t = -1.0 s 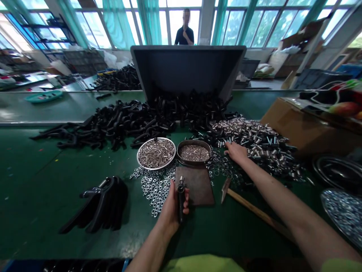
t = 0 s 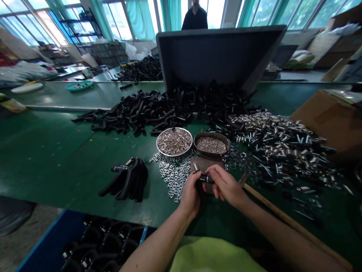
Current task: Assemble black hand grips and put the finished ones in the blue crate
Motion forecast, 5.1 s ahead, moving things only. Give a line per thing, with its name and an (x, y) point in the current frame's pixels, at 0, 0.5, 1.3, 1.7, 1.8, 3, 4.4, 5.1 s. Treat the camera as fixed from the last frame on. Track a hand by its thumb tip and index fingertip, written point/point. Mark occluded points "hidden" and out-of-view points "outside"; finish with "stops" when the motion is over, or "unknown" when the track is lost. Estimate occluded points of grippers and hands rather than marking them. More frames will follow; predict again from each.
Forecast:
black hand grip handle with steel spring: (200, 180) (198, 178) (201, 180) (204, 181) (205, 182) (205, 182) (207, 183) (208, 183)
left hand: (200, 172)/(201, 177) (199, 172)/(201, 174) (209, 187)/(199, 176) (211, 193)/(202, 177) (210, 193)/(202, 178) (210, 193)/(203, 177) (210, 192)/(209, 174) (210, 193)/(208, 171)
right hand: (209, 175)/(205, 174) (209, 179)/(205, 173) (189, 150)/(188, 153) (177, 145)/(177, 146) (177, 145)/(177, 145) (206, 171)/(206, 175) (242, 180)/(240, 182) (208, 146)/(209, 146)

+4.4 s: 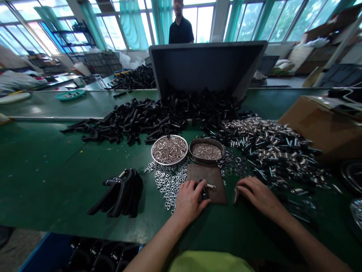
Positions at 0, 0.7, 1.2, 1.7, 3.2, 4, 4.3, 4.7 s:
black hand grip handle with steel spring: (204, 191) (205, 191) (192, 189) (197, 192) (201, 191) (200, 184) (211, 182) (215, 193)
hammer with wooden handle: (240, 193) (240, 193) (240, 193) (240, 193) (223, 188) (249, 198) (271, 214) (271, 214)
left hand: (208, 201)/(206, 182) (207, 202)/(204, 179) (197, 179)/(196, 175) (189, 177)/(199, 181) (207, 201)/(200, 184) (212, 194)/(197, 180) (201, 178)/(200, 169) (162, 132)/(159, 128)
right hand: (239, 186)/(237, 188) (204, 152)/(204, 153) (214, 158)/(214, 158) (204, 181)/(204, 182) (225, 189)/(216, 182) (240, 200)/(237, 188) (211, 182)/(208, 178) (211, 184)/(208, 185)

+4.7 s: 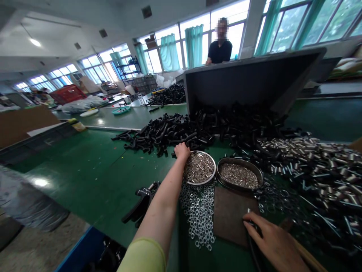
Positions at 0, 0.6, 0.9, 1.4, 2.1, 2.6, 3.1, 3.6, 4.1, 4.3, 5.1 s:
black hand grip handle with steel spring: (252, 236) (253, 238) (256, 253) (251, 244) (245, 254) (236, 236) stops
black hooked hand grip handle: (175, 155) (217, 204) (226, 223) (224, 227) (226, 235) (217, 226) (217, 226) (217, 226) (221, 218) stops
hammer with wooden handle: (308, 257) (308, 257) (308, 257) (308, 257) (308, 257) (308, 257) (308, 257) (308, 257) (312, 262) (314, 264) (292, 252)
left hand: (189, 148)/(187, 143) (238, 216)/(225, 199) (264, 258)/(237, 222) (253, 256)/(227, 202) (250, 266)/(233, 214) (200, 179)/(199, 176) (198, 171)/(196, 172) (216, 213)/(212, 213) (227, 214)/(225, 216) (228, 216)/(226, 218) (223, 227)/(222, 212)
right hand: (246, 222)/(242, 221) (258, 214)/(249, 214) (253, 232)/(247, 234) (258, 230)/(247, 233) (235, 231)/(236, 233) (211, 178)/(210, 180) (209, 171)/(205, 168) (229, 198)/(228, 201) (251, 215)/(244, 206) (296, 255)/(298, 249) (286, 244)/(273, 231)

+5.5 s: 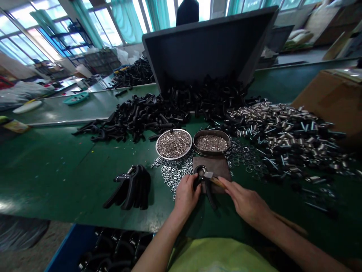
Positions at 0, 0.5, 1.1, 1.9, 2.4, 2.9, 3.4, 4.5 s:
black hand grip handle with steel spring: (209, 190) (199, 177) (201, 179) (201, 181) (201, 181) (205, 179) stops
black hooked hand grip handle: (197, 181) (207, 179) (214, 187) (213, 188) (213, 188) (213, 188) (212, 187) (214, 189)
hammer with wooden handle: (235, 193) (265, 190) (243, 179) (243, 179) (252, 184) (261, 190) (270, 195) (241, 181)
left hand: (198, 185)/(198, 176) (206, 182)/(206, 175) (205, 179)/(206, 171) (205, 143)/(205, 143) (201, 160)/(199, 162) (208, 176)/(208, 177) (209, 176)/(209, 177) (207, 179)/(203, 172)
right hand: (231, 190)/(220, 178) (258, 187)/(255, 179) (211, 144)/(212, 146) (217, 154)/(215, 153) (215, 166)/(214, 168) (213, 167)/(212, 166) (266, 197)/(269, 193) (243, 179)/(233, 168)

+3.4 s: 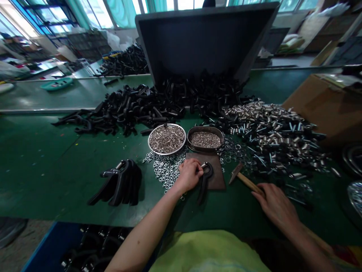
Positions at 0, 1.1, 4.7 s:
hammer with wooden handle: (257, 190) (233, 177) hidden
stack of black hand grips: (120, 183) (120, 183) (61, 254)
left hand: (201, 172)/(201, 173) (200, 175)/(196, 168) outside/(70, 253)
right hand: (254, 191)/(256, 188) (234, 175)/(226, 164) (82, 267)/(72, 223)

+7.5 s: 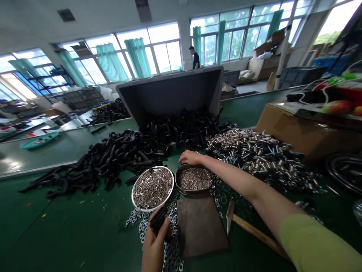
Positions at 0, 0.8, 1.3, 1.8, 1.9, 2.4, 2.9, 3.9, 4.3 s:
black hand grip handle: (159, 222) (160, 224) (158, 225) (158, 223) (158, 224) (149, 242) (136, 255) (160, 244) (161, 240)
adjusting screw with black knob: hidden hidden hidden hidden hidden (235, 165) (248, 173) (233, 212) (246, 190)
left hand: (167, 217)/(162, 206) (169, 221)/(165, 212) (170, 221)/(168, 216) (170, 219)/(167, 216) (169, 221)/(167, 217) (163, 240)/(160, 231) (146, 255)/(145, 240) (152, 252)/(160, 234) (153, 245)/(161, 233)
right hand: (183, 162)/(180, 163) (218, 178)/(218, 173) (208, 143)/(209, 139) (209, 149)/(211, 144) (210, 150)/(212, 145) (232, 166)/(231, 163) (245, 174)/(242, 169) (234, 216)/(229, 210) (248, 196)/(242, 192)

